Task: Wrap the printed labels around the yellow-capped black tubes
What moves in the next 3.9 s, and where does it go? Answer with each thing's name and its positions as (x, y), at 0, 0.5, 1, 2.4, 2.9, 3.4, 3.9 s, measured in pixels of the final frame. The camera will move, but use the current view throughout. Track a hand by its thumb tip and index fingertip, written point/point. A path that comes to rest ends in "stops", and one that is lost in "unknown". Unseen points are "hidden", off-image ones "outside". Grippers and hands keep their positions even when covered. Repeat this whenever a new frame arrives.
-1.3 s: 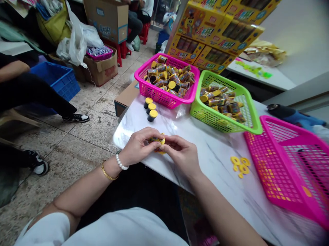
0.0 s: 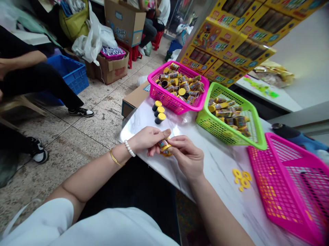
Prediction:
yellow-capped black tube: (160, 118) (160, 118) (160, 118) (194, 139) (196, 140) (198, 142) (201, 144)
printed yellow label: hidden hidden hidden hidden (187, 131) (182, 139) (167, 136)
left hand: (176, 129)/(163, 145) (174, 131)/(164, 142) (166, 135)/(160, 137) (162, 141)/(162, 143) (180, 140)/(183, 131) (176, 138)/(174, 139) (168, 140)/(165, 138)
right hand: (169, 146)/(171, 142) (162, 151)/(166, 141) (218, 113)/(218, 111) (192, 140)/(199, 133) (196, 130)/(185, 138) (192, 134)/(184, 145) (172, 140)/(166, 144)

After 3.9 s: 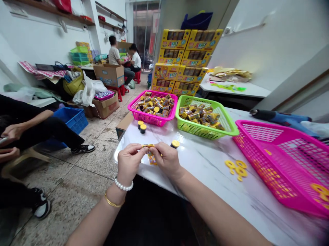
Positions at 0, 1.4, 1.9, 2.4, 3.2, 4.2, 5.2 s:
yellow-capped black tube: (174, 145) (161, 144) (151, 148) (152, 152) (153, 149) (151, 154) (151, 149)
printed yellow label: (148, 146) (152, 145) (145, 147) (148, 152) (150, 148) (149, 153) (150, 148)
left hand: (148, 148)/(147, 148) (149, 144)/(150, 145) (151, 148)/(148, 144) (154, 150)/(153, 148) (150, 147)/(152, 151) (150, 142)/(150, 157) (151, 150)/(152, 146)
right hand: (151, 147)/(150, 154) (156, 147)/(159, 142) (154, 152)/(151, 142) (157, 142)/(154, 144) (156, 152)/(157, 148) (152, 155)/(155, 154) (152, 153)/(145, 146)

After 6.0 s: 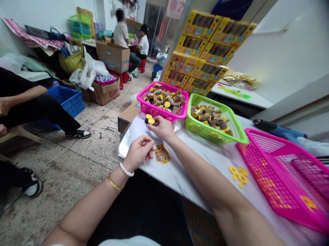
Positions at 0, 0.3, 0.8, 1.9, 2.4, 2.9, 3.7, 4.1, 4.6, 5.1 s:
yellow-capped black tube: (152, 122) (167, 136) (169, 139) stops
printed yellow label: hidden hidden (165, 149) (164, 150) (162, 150) (163, 151) (159, 150) (161, 153) (161, 156) (158, 153)
left hand: (155, 142)/(152, 145) (162, 153)/(160, 153) (163, 152)/(164, 151) (156, 149)/(153, 143) (157, 153)/(157, 153) (156, 152)/(155, 151) (152, 154)/(153, 154) (154, 155)/(153, 152) (157, 160)/(156, 160) (150, 157)/(151, 160)
right hand: (146, 126)/(151, 122) (166, 136)/(167, 134) (178, 139)/(177, 147) (167, 148)/(167, 159) (165, 152)/(164, 160) (166, 152)/(165, 160) (161, 153)/(161, 156) (163, 154)/(162, 155) (162, 155)/(161, 156) (157, 154)/(157, 158)

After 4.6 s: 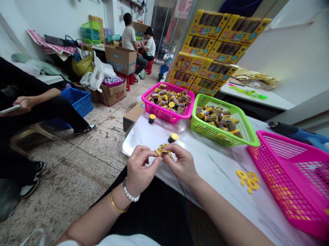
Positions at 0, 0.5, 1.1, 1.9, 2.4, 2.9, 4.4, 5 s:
yellow-capped black tube: (173, 138) (173, 138) (173, 138) (173, 138) (174, 138) (172, 141) (162, 144) (163, 152)
printed yellow label: (162, 152) (160, 150) (163, 150) (159, 152) (157, 147) (160, 142) (159, 142) (160, 151)
left hand: (158, 156)/(157, 156) (152, 153)/(153, 156) (148, 151)/(147, 152) (156, 155)/(154, 154) (154, 146)/(150, 147) (156, 141)/(157, 140) (165, 146)/(164, 139) (162, 142)/(161, 149)
right hand: (164, 152)/(163, 153) (159, 151)/(159, 155) (162, 149)/(162, 154) (157, 155)/(159, 158) (174, 138)/(172, 132) (174, 143)/(174, 137) (164, 150)/(166, 142) (165, 157)/(163, 148)

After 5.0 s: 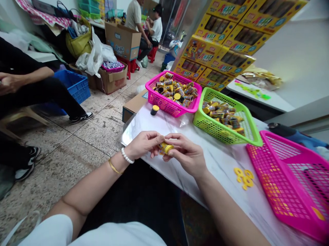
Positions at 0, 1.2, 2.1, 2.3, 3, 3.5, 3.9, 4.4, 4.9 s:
yellow-capped black tube: (155, 110) (155, 110) (155, 111) (186, 126) (200, 134) (200, 134) (200, 134) (198, 132) (190, 133)
printed yellow label: hidden hidden hidden hidden (182, 140) (186, 140) (176, 141) (171, 144) (175, 134)
left hand: (167, 137)/(164, 143) (168, 136)/(162, 145) (164, 144)/(165, 144) (166, 144)/(164, 144) (176, 145)/(174, 144) (176, 138)/(173, 139) (177, 145)/(171, 143) (173, 141)/(164, 143) (172, 133)/(174, 133)
right hand: (170, 152)/(168, 143) (170, 149)/(168, 142) (156, 113)/(153, 109) (182, 127)/(180, 120) (182, 141)/(179, 150) (195, 138)/(182, 146) (180, 145)/(176, 150) (182, 140)/(186, 127) (203, 135)/(197, 127)

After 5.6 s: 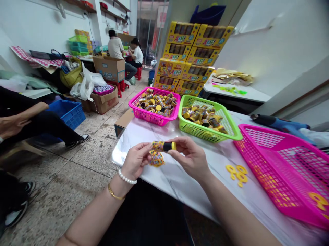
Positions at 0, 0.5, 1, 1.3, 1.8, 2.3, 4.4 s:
yellow-capped black tube: (169, 146) (160, 151) (158, 150) (159, 150) (158, 151) (160, 155) hidden
printed yellow label: (158, 146) (152, 152) (154, 149) (155, 149) (154, 151) (156, 155) hidden
left hand: (154, 144)/(152, 145) (160, 153)/(156, 149) (164, 154)/(161, 149) (157, 150)/(156, 148) (158, 148)/(157, 150) (158, 150)/(157, 155) (162, 165)/(160, 152)
right hand: (169, 151)/(172, 143) (161, 155)/(161, 146) (159, 154)/(161, 150) (159, 156)/(161, 145) (160, 148)/(158, 153) (163, 156)/(163, 153) outside

